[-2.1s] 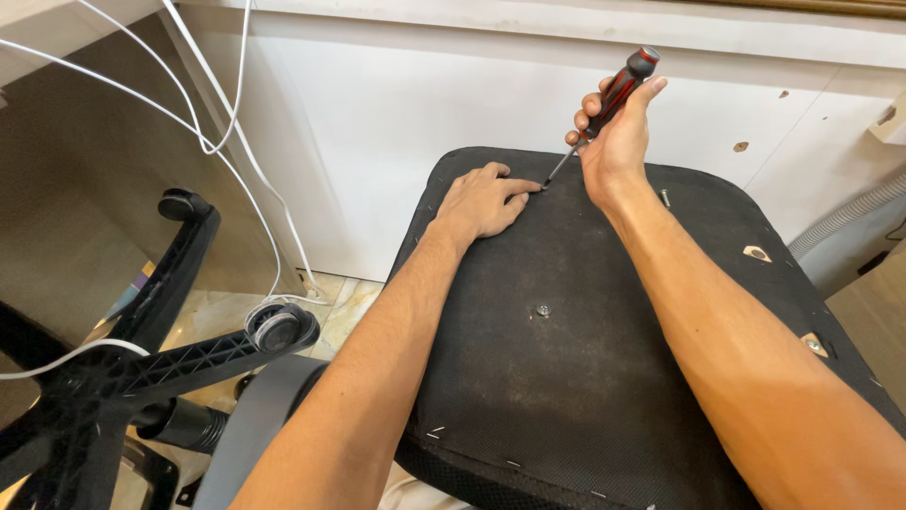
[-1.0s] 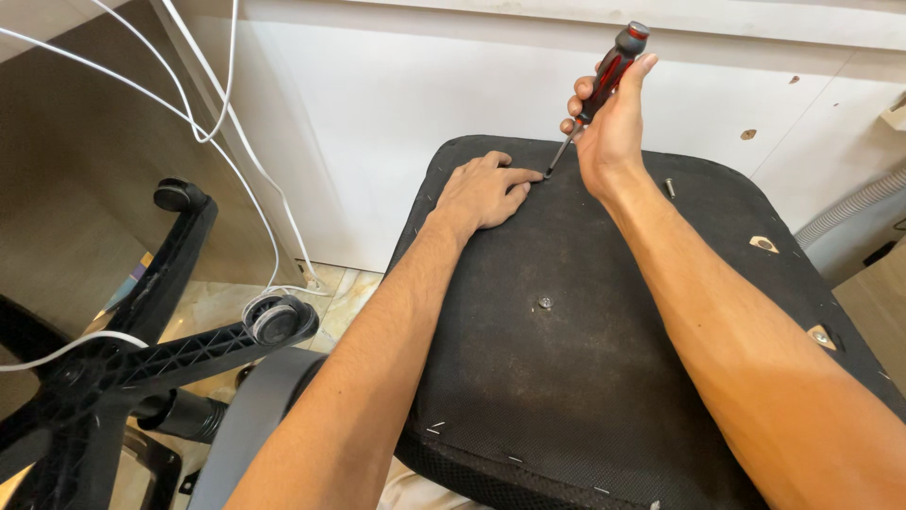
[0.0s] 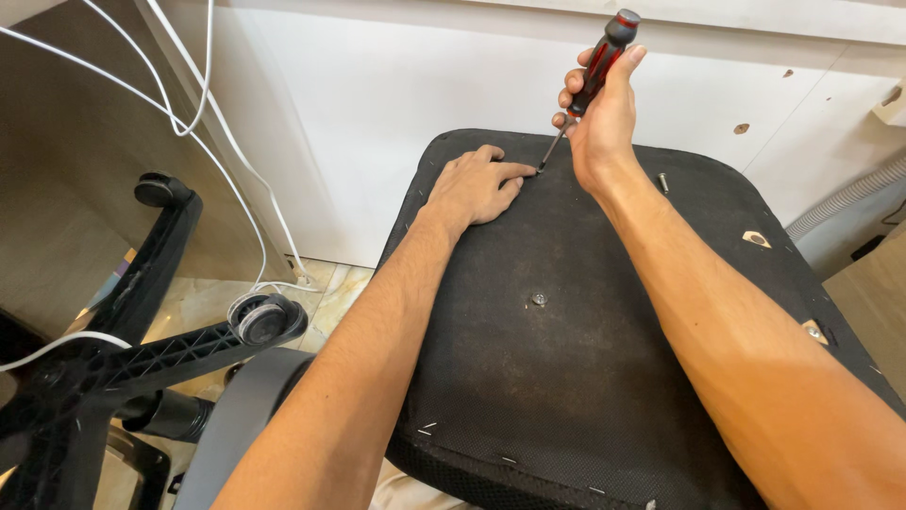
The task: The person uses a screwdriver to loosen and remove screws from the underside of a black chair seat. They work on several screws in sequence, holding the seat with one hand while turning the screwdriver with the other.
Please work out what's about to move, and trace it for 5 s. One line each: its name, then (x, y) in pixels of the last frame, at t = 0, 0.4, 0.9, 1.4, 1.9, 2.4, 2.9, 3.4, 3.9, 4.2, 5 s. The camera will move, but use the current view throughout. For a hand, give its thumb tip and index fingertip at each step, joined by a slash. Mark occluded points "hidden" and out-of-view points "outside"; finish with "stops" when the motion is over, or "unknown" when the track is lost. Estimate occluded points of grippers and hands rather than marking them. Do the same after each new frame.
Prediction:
right hand: (644, 47)/(581, 65) (647, 49)/(588, 61) (627, 56)/(590, 62) (652, 53)/(594, 66) (631, 48)/(583, 57) (588, 40)/(581, 42) (589, 60)/(612, 48) (580, 58)/(609, 28) (584, 65)/(587, 42) (574, 68)/(591, 40) (579, 64)/(595, 44)

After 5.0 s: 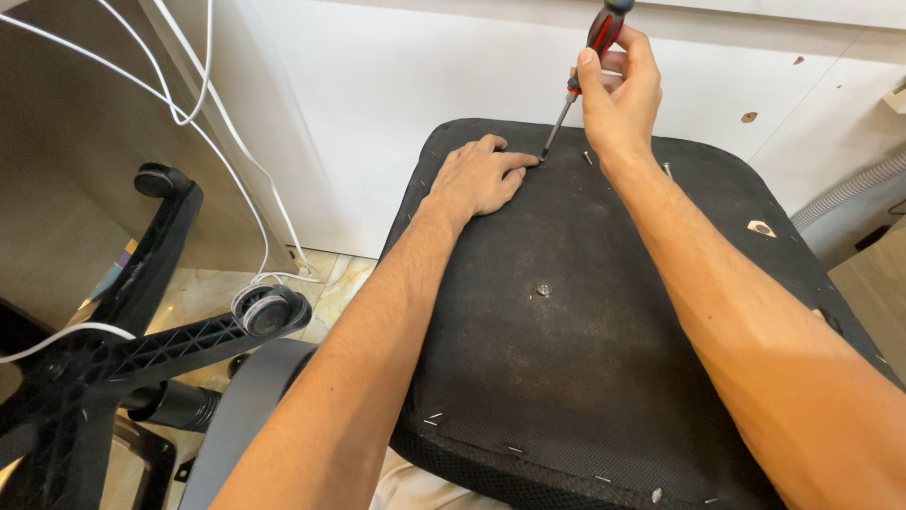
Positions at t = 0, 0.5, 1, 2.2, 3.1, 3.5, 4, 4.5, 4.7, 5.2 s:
right hand: (585, 52)/(601, 31) (585, 54)/(598, 33) (588, 62)/(607, 52) (575, 58)/(590, 34) (575, 63)/(595, 50) (578, 67)/(595, 55) (571, 69)/(589, 43) (585, 56)/(581, 39) (571, 68)/(582, 59) (591, 58)/(591, 43)

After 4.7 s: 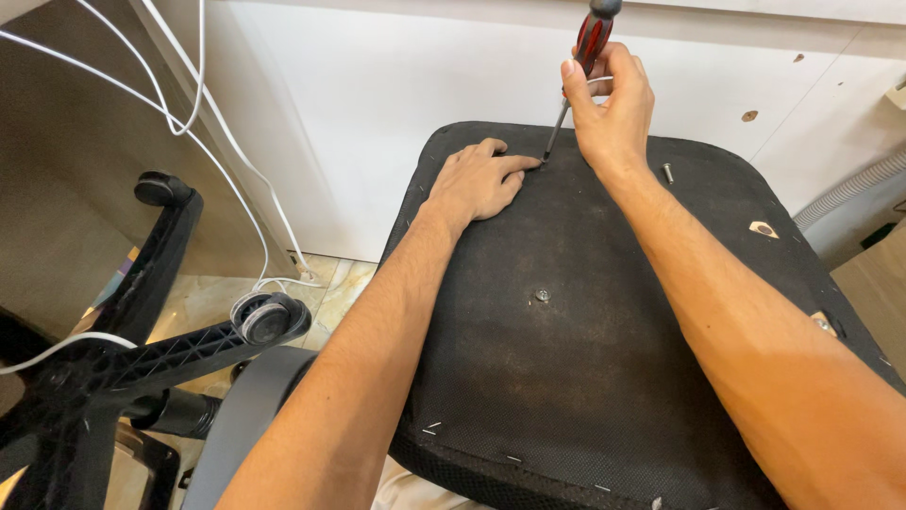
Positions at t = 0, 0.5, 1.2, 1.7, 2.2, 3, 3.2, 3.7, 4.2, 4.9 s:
right hand: (569, 71)/(581, 62) (589, 61)/(589, 45) (577, 57)/(581, 56) (568, 62)/(582, 54) (581, 64)/(594, 46) (591, 59)/(589, 59) (577, 58)/(589, 60) (574, 58)/(592, 35) (584, 51)/(595, 27) (588, 56)/(593, 37)

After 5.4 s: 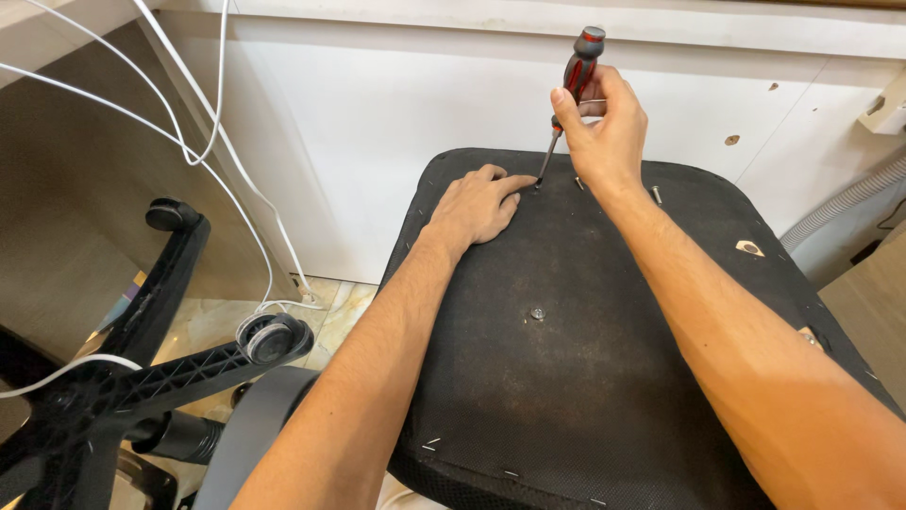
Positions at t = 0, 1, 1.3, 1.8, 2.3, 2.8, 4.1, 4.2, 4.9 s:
right hand: (557, 92)/(575, 77) (567, 91)/(580, 67) (576, 95)/(579, 66) (569, 99)/(590, 87) (576, 99)/(592, 69) (571, 97)/(582, 79) (569, 104)/(586, 70) (583, 104)/(581, 63) (567, 96)/(581, 71)

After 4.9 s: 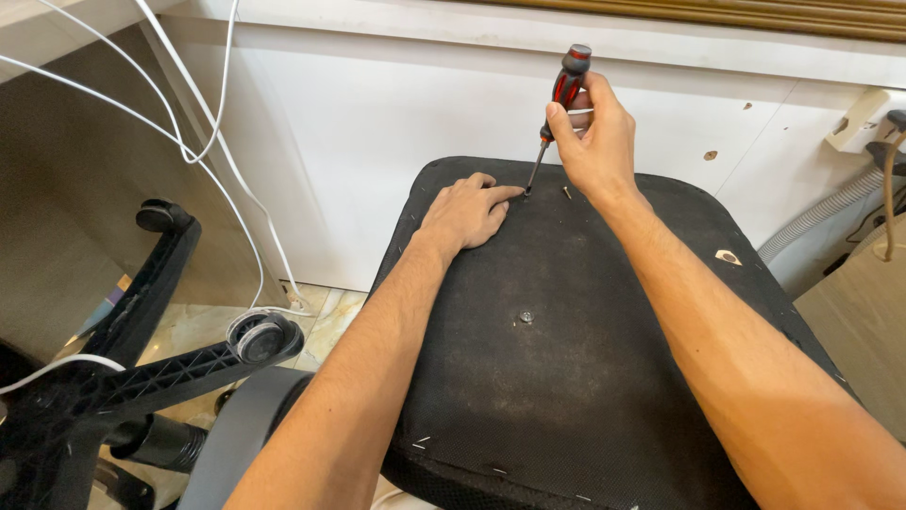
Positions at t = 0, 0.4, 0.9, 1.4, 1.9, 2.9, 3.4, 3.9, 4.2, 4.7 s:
left hand: (504, 205)/(518, 190) (503, 206)/(518, 196) (507, 210)/(525, 204) (530, 218)/(532, 196) (529, 216)/(531, 195) (528, 217)/(530, 194) (528, 218)/(535, 194) (526, 216)/(518, 181) (528, 207)/(526, 178) (524, 194)/(529, 188)
right hand: (554, 109)/(568, 86) (548, 107)/(557, 83) (560, 98)/(581, 86) (551, 110)/(568, 78) (564, 101)/(568, 79) (562, 105)/(580, 87) (572, 94)/(585, 78) (561, 97)/(585, 65) (558, 77)/(573, 77) (546, 95)/(570, 72)

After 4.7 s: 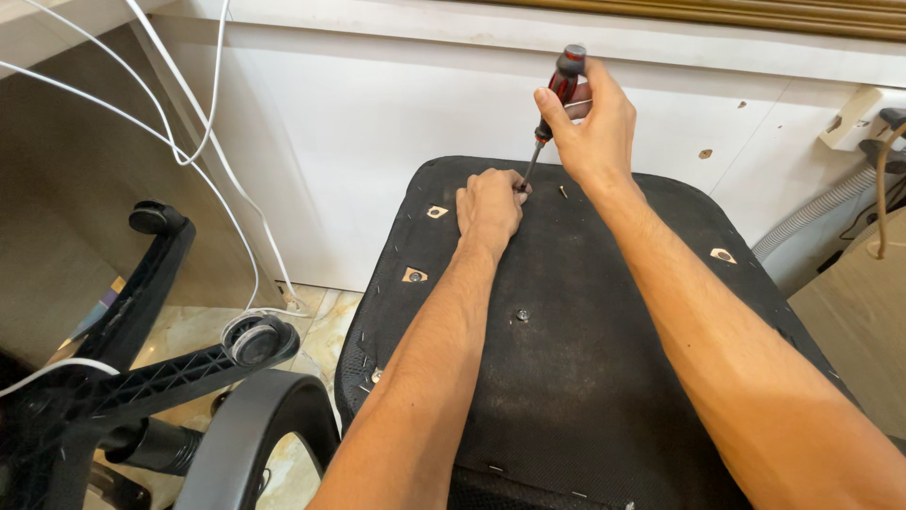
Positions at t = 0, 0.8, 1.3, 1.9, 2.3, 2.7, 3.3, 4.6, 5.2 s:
right hand: (541, 95)/(566, 71) (547, 93)/(558, 71) (544, 90)/(553, 86) (597, 83)/(537, 102) (619, 83)/(565, 109) (608, 86)/(562, 102) (588, 83)/(539, 110) (609, 85)/(554, 110) (608, 84)/(552, 109)

